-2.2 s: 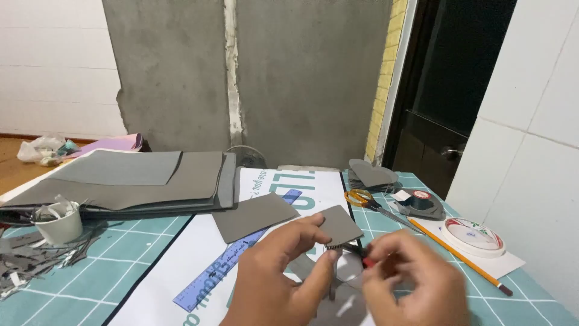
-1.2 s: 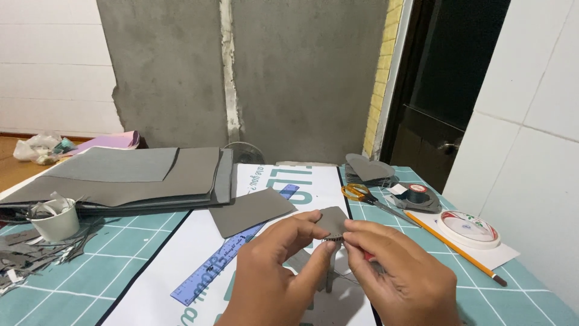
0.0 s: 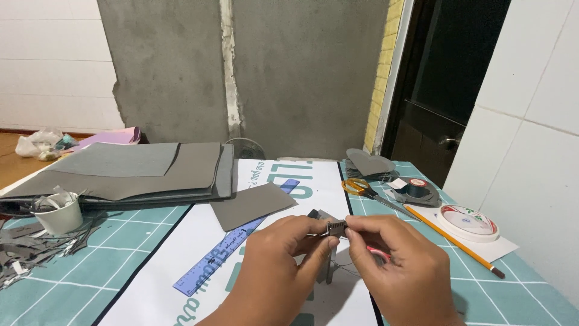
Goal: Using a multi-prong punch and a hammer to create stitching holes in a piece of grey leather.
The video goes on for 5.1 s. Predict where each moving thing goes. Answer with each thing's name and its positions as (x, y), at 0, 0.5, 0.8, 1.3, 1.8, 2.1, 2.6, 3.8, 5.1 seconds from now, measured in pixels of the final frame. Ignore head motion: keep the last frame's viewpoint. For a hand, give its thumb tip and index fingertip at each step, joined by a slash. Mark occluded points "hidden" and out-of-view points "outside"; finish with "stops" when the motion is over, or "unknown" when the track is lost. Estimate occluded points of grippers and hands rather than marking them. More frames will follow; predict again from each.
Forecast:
small grey leather piece: (336, 225) (334, 211) (311, 186) (298, 235) (293, 251) (293, 252) (293, 253) (300, 249) (298, 251)
metal multi-prong punch: (329, 263) (338, 231) (329, 204) (316, 236) (308, 224) (308, 215) (301, 211) stops
small black hammer: (315, 216) (315, 216) (315, 216) (315, 216) (315, 216) (315, 216) (336, 229) (322, 186) (357, 196)
left hand: (332, 243)/(330, 229) (328, 241)/(328, 215) (260, 214)/(266, 174) (291, 212)/(300, 204) (300, 239)/(306, 237) (305, 231)/(302, 239) (302, 232)/(297, 237) (300, 239)/(302, 170) (303, 240)/(298, 237)
right hand: (352, 235)/(348, 222) (339, 259)/(334, 268) (347, 212)/(350, 225) (323, 228)/(318, 230) (306, 226)/(304, 230) (304, 225)/(301, 183) (329, 212)/(330, 211) (326, 219)/(321, 208) (370, 215)/(370, 221)

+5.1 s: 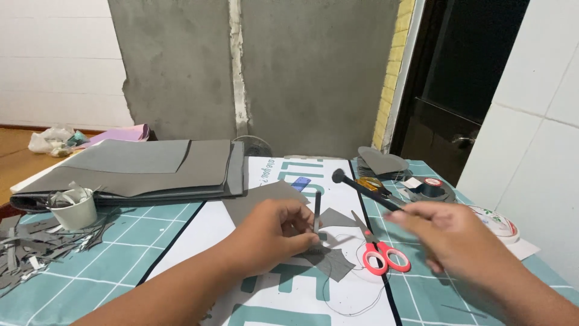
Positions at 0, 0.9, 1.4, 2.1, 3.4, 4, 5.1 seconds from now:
small black hammer: (373, 196) (365, 201) (386, 156) (347, 140) (354, 97) hidden (370, 196)
left hand: (318, 240)/(312, 236) (331, 230)/(320, 246) (322, 218)/(322, 227) (323, 222)/(322, 235) (322, 222)/(323, 234) (322, 221)/(312, 237) (321, 222)/(319, 235)
right hand: (387, 214)/(386, 221) (400, 207)/(389, 214) (425, 180)/(420, 213) (433, 182)/(421, 223) (447, 156)/(424, 193) (455, 154)/(442, 187) (408, 214)/(416, 248)

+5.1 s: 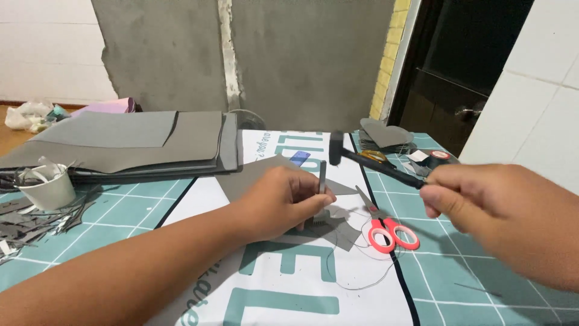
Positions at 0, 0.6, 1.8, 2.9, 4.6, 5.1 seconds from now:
small grey leather piece: (316, 228) (316, 228) (316, 229) (312, 209) (318, 174) (318, 174)
metal multi-prong punch: (322, 185) (323, 185) (322, 186) (315, 176) (391, 110) (391, 110)
small black hammer: (385, 169) (352, 86) (383, 163) (388, 197) (423, 183) (423, 183)
left hand: (329, 199)/(326, 212) (329, 200)/(315, 217) (329, 201)/(323, 216) (325, 194)/(323, 176) outside (303, 162)/(301, 144)
right hand: (427, 189)/(433, 225) (459, 137)/(438, 179) (426, 184)/(436, 222) (397, 213)/(422, 223) unknown

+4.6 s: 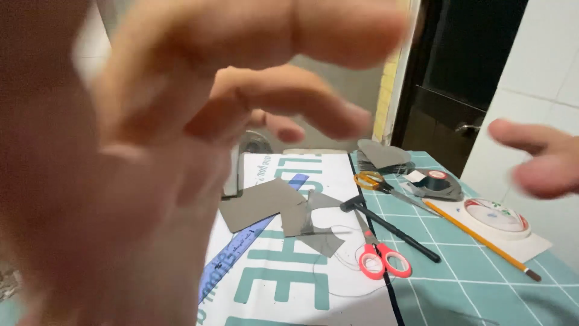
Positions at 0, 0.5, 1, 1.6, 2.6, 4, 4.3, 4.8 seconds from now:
small grey leather piece: (297, 219) (297, 219) (297, 243) (310, 212) (306, 224) (310, 245) (310, 244) (315, 245)
metal multi-prong punch: (309, 210) (309, 210) outside (304, 278) (347, 191) (346, 197) (345, 196) (354, 187)
left hand: outside/(276, 57) (291, 201)/(292, 181) (299, 255)/(311, 226) (305, 227)/(314, 187) (314, 217)/(318, 204) (313, 221)/(317, 214) stops

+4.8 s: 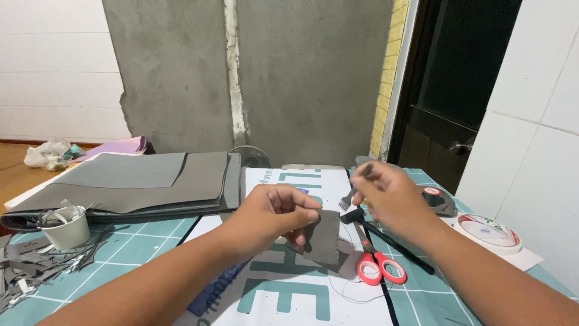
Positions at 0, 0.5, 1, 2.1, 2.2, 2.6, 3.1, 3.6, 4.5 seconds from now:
small grey leather piece: (321, 236) (330, 210) (329, 194) (306, 194) (305, 192) (310, 195) (325, 201) (305, 202) (257, 157)
metal multi-prong punch: (355, 188) (340, 234) stops
left hand: (315, 217)/(319, 214) (311, 211)/(317, 204) (312, 215)/(319, 197) (307, 211)/(314, 201) (308, 208)/(316, 196) (308, 208)/(296, 157) (321, 214)/(322, 200) (296, 189)/(304, 183) (240, 142)/(247, 134)
right hand: (356, 179)/(350, 182) (351, 216)/(337, 228) (343, 195)/(340, 210) (363, 196)/(356, 202) (356, 205)/(348, 212) (317, 224)/(334, 241) (333, 201)/(324, 218) (338, 201)/(337, 220) (356, 179)/(340, 182)

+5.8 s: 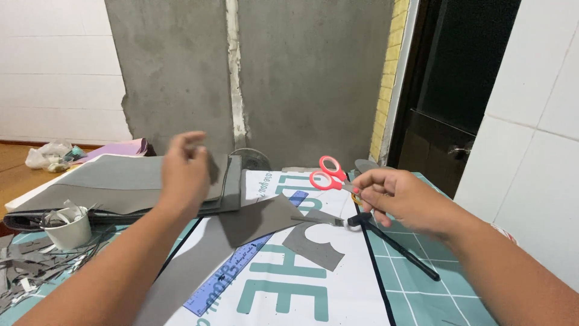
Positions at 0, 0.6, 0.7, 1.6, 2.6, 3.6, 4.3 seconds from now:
small grey leather piece: (212, 169) (254, 187) (257, 188) (244, 174) (194, 143) (257, 167) (294, 206)
red-handled scissors: (337, 179) (339, 172) (347, 163) (472, 136) (348, 216) (355, 208) (355, 208)
grey leather scrap with curved cutout: (309, 248) (309, 248) (309, 248) (309, 248) (309, 248) (311, 249) (324, 292)
left hand: (202, 151)/(205, 137) (244, 180)/(256, 167) (248, 176)/(259, 165) (232, 161)/(246, 158) (168, 146)/(169, 133) (259, 169)/(267, 164) (294, 195)/(302, 185)
right hand: (367, 194)/(351, 193) (366, 210)/(347, 172) (366, 191)/(340, 168) (464, 132)/(429, 130) (342, 223)/(340, 220) (358, 258)/(325, 256) (362, 299)/(340, 290)

